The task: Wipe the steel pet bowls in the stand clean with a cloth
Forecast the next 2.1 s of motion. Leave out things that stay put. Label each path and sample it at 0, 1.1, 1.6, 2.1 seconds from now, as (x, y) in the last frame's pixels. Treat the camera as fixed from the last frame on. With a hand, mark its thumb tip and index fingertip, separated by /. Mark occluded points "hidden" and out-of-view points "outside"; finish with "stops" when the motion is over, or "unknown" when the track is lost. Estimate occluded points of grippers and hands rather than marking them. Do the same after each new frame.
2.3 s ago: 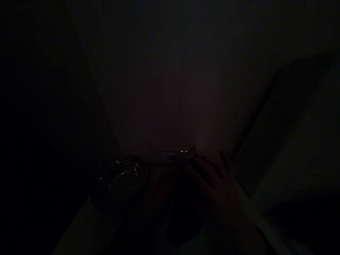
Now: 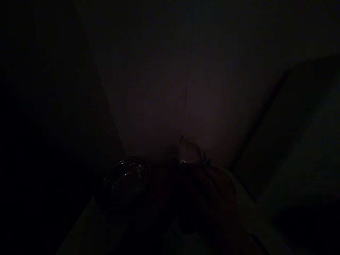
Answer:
small steel pet bowl: (189, 156) (193, 164) (196, 164) (190, 156)
dark cloth: (187, 198) (193, 210) (199, 209) (187, 195)
left hand: (179, 168)/(186, 160) (182, 178)/(188, 170) (181, 181)/(187, 171) (176, 172)/(181, 163)
right hand: (191, 189)/(180, 175) (194, 182)/(189, 167) (197, 181)/(192, 164) (190, 187)/(180, 174)

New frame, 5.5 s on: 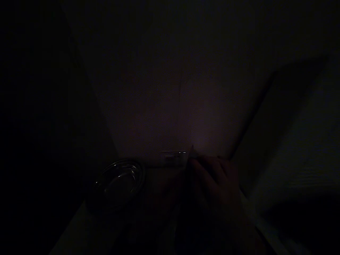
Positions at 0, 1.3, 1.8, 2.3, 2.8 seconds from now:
small steel pet bowl: (192, 163) (189, 162) (188, 168) (185, 169) (186, 164)
dark cloth: (188, 208) (188, 203) (187, 206) (185, 206) (182, 198)
left hand: (178, 177)/(183, 169) (178, 176)/(182, 168) (183, 176)/(189, 170) (180, 175)/(183, 170) (181, 169)/(184, 166)
right hand: (194, 175)/(189, 161) (189, 179)/(184, 166) (191, 177)/(186, 160) (188, 179)/(183, 161) (185, 183)/(179, 164)

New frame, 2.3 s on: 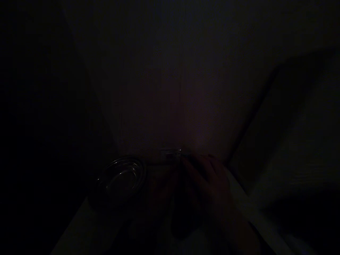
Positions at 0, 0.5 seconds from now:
dark cloth: (184, 203) (181, 195)

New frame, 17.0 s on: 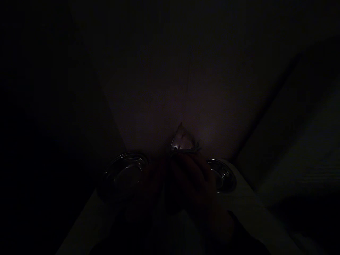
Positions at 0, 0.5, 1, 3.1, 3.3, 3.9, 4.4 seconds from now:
small steel pet bowl: (183, 143) (186, 146) (186, 152) (175, 140) (174, 140) (180, 145) (179, 144)
dark cloth: (175, 184) (177, 190) (178, 188) (186, 155) (183, 157) (181, 179) (177, 183)
left hand: (160, 158)/(165, 149) (170, 164)/(175, 158) (170, 161)/(176, 158) (160, 157)/(170, 154) (161, 156)/(169, 154) (164, 160)/(169, 158) (161, 164)/(165, 160)
right hand: (175, 178)/(169, 165) (182, 168)/(180, 151) (195, 158)/(191, 144) (177, 170)/(170, 156) (178, 173)/(171, 160) (183, 168)/(178, 154) (180, 172)/(176, 159)

